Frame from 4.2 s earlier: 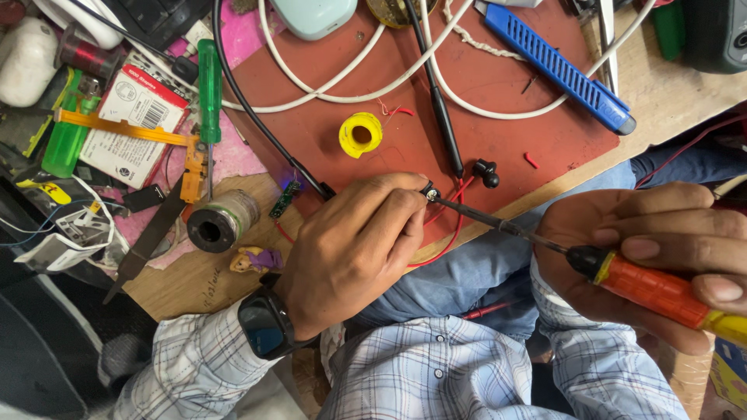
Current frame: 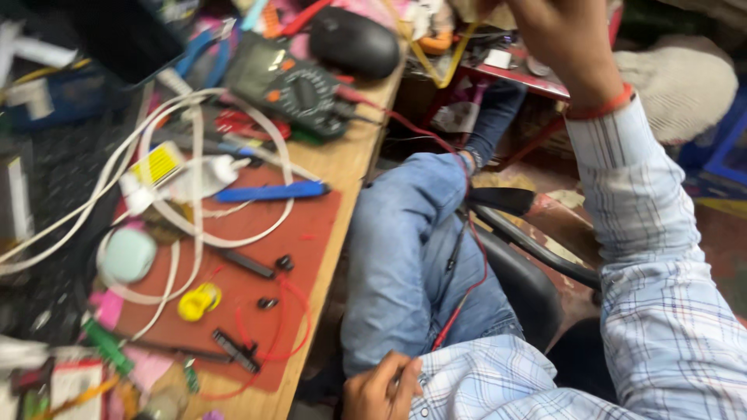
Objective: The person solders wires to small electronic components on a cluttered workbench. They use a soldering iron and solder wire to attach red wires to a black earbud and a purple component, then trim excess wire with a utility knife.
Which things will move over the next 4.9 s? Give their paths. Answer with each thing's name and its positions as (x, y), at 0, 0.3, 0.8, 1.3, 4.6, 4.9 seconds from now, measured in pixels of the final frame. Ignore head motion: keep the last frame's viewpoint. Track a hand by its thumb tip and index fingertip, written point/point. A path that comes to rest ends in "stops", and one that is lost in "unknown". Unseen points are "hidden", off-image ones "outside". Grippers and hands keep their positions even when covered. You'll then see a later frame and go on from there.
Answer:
left hand: (410, 362)/(406, 372) (431, 321)/(428, 341) (434, 310)/(431, 329) (435, 304)/(428, 334) (436, 309)/(429, 338) (461, 293)/(455, 286)
right hand: outside/(516, 16) (573, 27)/(577, 40) (541, 128)/(537, 128) (599, 49)/(604, 36) (630, 0)/(624, 3) (620, 57)/(620, 46)

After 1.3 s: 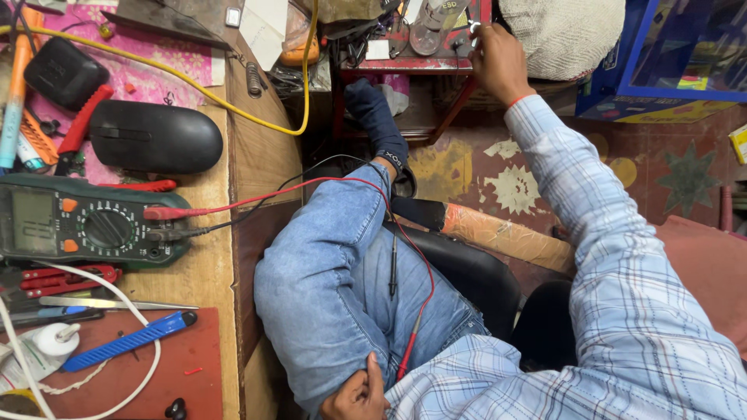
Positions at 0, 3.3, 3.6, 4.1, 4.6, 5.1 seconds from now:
purple earbud speaker piece: hidden hidden (436, 96) (371, 315) (328, 362) (321, 415)
purple earbud shell with wire: hidden hidden hidden (364, 317) (326, 367) (313, 418)
left hand: (375, 357)/(375, 394) (371, 374)/(373, 406) (377, 376)/(370, 368) (372, 377)/(346, 350) outside/(309, 399) outside/(303, 413)
right hand: (458, 41)/(459, 24) (443, 20)/(438, 26) (446, 103)/(442, 91) (385, 317)/(375, 302) (335, 355)/(326, 346) (333, 410)/(320, 405)

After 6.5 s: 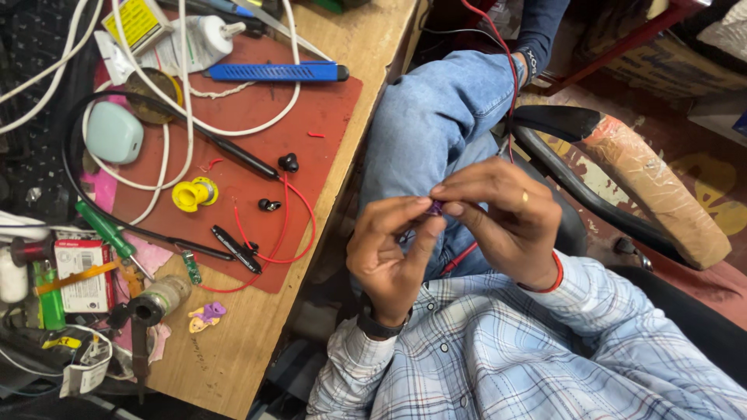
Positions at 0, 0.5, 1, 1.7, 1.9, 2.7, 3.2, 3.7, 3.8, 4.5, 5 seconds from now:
red-handled wire cutters: hidden hidden hidden hidden hidden hidden outside outside outside (415, 173) (345, 262)
purple earbud speaker piece: (437, 208) (411, 191) (399, 171) hidden hidden outside (177, 301) (174, 254) (182, 255) (159, 283) (206, 290)
purple earbud shell with wire: (431, 208) (409, 192) (394, 172) hidden hidden outside (173, 302) (168, 257) (177, 258) (155, 284) (201, 292)
left hand: (438, 220)/(420, 201) (423, 213)/(412, 206) (394, 182)/(385, 175) (380, 174)/(374, 171) (370, 186)/(365, 183) outside (158, 308)/(161, 288) (175, 276)/(160, 245) (181, 276)/(168, 247) (166, 296)/(140, 286) (209, 303)/(182, 290)
right hand: (445, 205)/(447, 191) (430, 203)/(429, 196) (407, 176)/(402, 161) (397, 156)/(396, 160) (395, 164)/(393, 166) (264, 104)/(278, 106) outside outside outside (368, 225)/(323, 173) (327, 281)/(255, 217)

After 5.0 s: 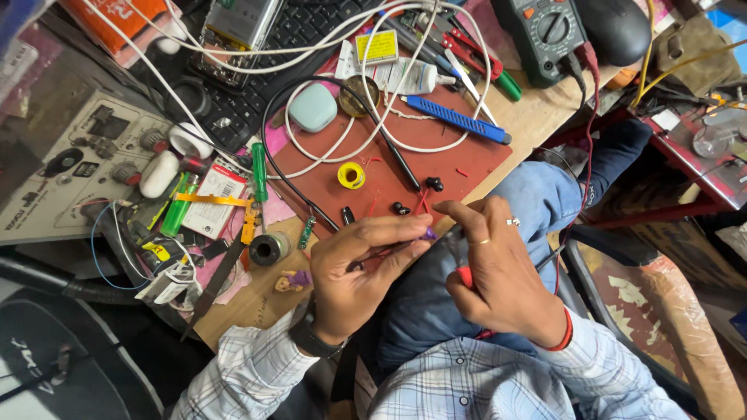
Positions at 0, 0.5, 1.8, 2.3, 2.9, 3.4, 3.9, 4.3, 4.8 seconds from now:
red-handled wire cutters: (465, 274) (458, 274) (477, 272) (501, 246) (488, 263) (695, 242) outside outside (709, 250)
purple earbud speaker piece: (428, 234) (434, 240) (440, 246) (442, 244) (555, 239) (640, 236) outside outside (652, 240)
purple earbud shell with wire: (424, 234) (431, 240) (433, 244) (435, 242) (413, 217) (643, 181) outside hidden hidden
left hand: (419, 246)/(413, 227) (429, 255)/(424, 238) (425, 256)/(419, 243) (428, 255)/(421, 241) (436, 256)/(447, 238) (474, 288)/(478, 278) outside outside outside
right hand: (463, 279)/(450, 204) (458, 284)/(445, 215) (531, 323)/(467, 309) (486, 285)/(459, 230) (454, 244)/(464, 225) (661, 242)/(658, 232) outside outside (678, 241)/(675, 235)

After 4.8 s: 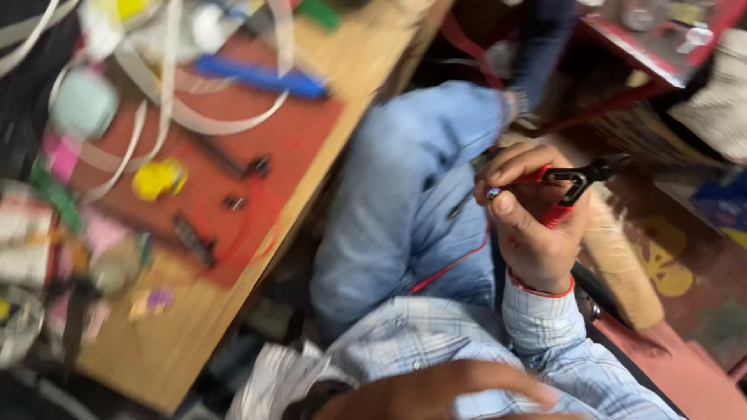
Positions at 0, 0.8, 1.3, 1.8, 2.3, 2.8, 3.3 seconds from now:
red-handled wire cutters: (563, 190) (311, 263) (288, 45) (301, 53) (313, 61) stops
purple earbud speaker piece: (493, 194) (242, 291) (243, 200) (247, 186) (240, 185) (264, 179) (265, 174)
left hand: outside (171, 317)/(163, 303) (218, 211)/(202, 194) (222, 200)/(208, 185) (170, 217)/(145, 199) (202, 212)/(193, 185) (257, 201)/(247, 185)
right hand: (497, 203)/(504, 190) (228, 307)/(243, 259) (260, 64)/(253, 41) (262, 53)/(255, 44) (259, 199)/(254, 181) (279, 181)/(256, 164) (282, 179)/(263, 160)

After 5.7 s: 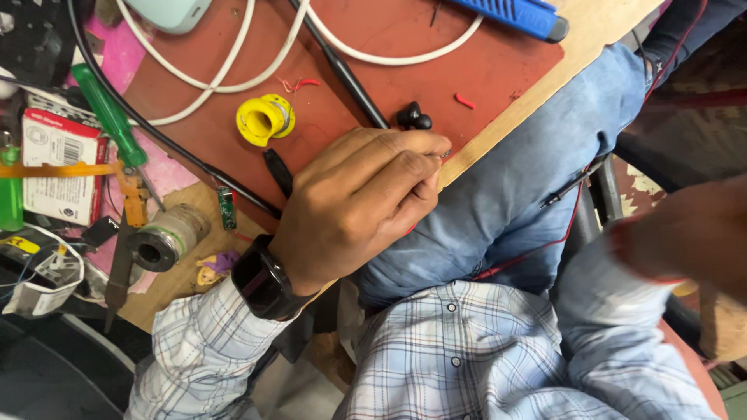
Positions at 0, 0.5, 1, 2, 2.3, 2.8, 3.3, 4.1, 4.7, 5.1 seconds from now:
orange-handled soldering iron: hidden (682, 260) (675, 258) (678, 262) (673, 259) (677, 263) (682, 268) (690, 274) (665, 269) (667, 268)

